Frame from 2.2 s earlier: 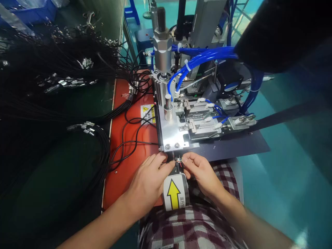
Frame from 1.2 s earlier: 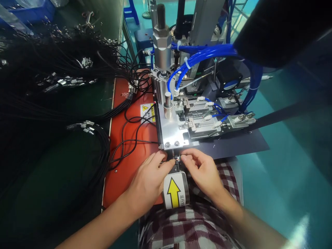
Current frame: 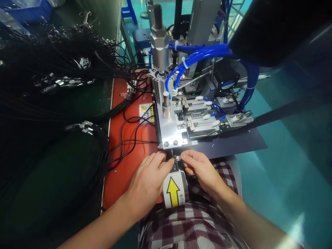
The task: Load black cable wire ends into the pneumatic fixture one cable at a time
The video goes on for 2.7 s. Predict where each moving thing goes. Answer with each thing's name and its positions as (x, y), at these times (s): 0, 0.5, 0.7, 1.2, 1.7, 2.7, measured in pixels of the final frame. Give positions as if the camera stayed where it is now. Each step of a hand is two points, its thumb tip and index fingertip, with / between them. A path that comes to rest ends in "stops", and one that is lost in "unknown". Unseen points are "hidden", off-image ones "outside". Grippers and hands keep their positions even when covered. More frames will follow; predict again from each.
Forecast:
black cable with colored wire ends: (174, 158) (176, 158) (177, 159) (176, 159) (157, 172) (140, 150)
left hand: (165, 169)/(173, 162) (165, 173)/(175, 161) (166, 171)/(176, 160) (167, 172)/(177, 162) (152, 196)/(148, 174) (142, 186)/(145, 167)
right hand: (181, 154)/(183, 161) (179, 152)/(182, 161) (180, 153)/(183, 160) (181, 154)/(183, 164) (180, 157)/(182, 164) (197, 162)/(193, 169)

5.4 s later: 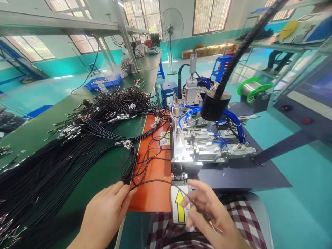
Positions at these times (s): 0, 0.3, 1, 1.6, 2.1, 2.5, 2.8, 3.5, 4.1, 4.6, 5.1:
black cable with colored wire ends: (163, 182) (171, 204) (188, 190) (185, 188) (184, 189) (184, 188) (182, 186) (182, 185) (182, 187) stops
right hand: (190, 207)/(183, 195) (179, 205)/(175, 207) (195, 187)/(195, 191) (189, 186)/(189, 194) (185, 189)/(189, 198) (186, 189)/(189, 198) (187, 186)/(187, 191) (183, 184)/(185, 190) (186, 188)/(187, 193) (184, 184)/(187, 192) (190, 184)/(188, 189)

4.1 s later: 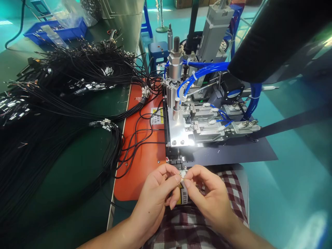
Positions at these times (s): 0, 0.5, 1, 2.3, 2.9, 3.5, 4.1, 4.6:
black cable with colored wire ends: (181, 176) (180, 177) (181, 176) (181, 158) stops
left hand: (182, 175)/(179, 179) (184, 176)/(179, 180) (183, 176)/(180, 179) (174, 164)/(182, 162) (176, 163)/(181, 158) (175, 163)/(181, 157) stops
right hand: (185, 177)/(186, 183) (183, 174)/(186, 181) (190, 172)/(187, 177) (187, 156)/(190, 163) (186, 154)/(189, 161) (189, 156)/(188, 161) (186, 153)/(189, 162) (187, 153)/(188, 161)

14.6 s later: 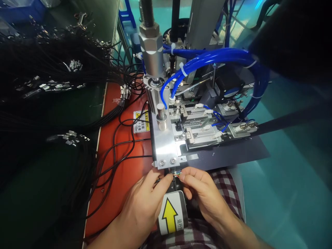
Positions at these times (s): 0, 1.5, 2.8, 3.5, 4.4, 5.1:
left hand: (164, 185)/(174, 176) (162, 186)/(174, 176) (161, 186)/(175, 176) (164, 186)/(176, 175) (161, 187)/(176, 175) (158, 189)/(175, 175)

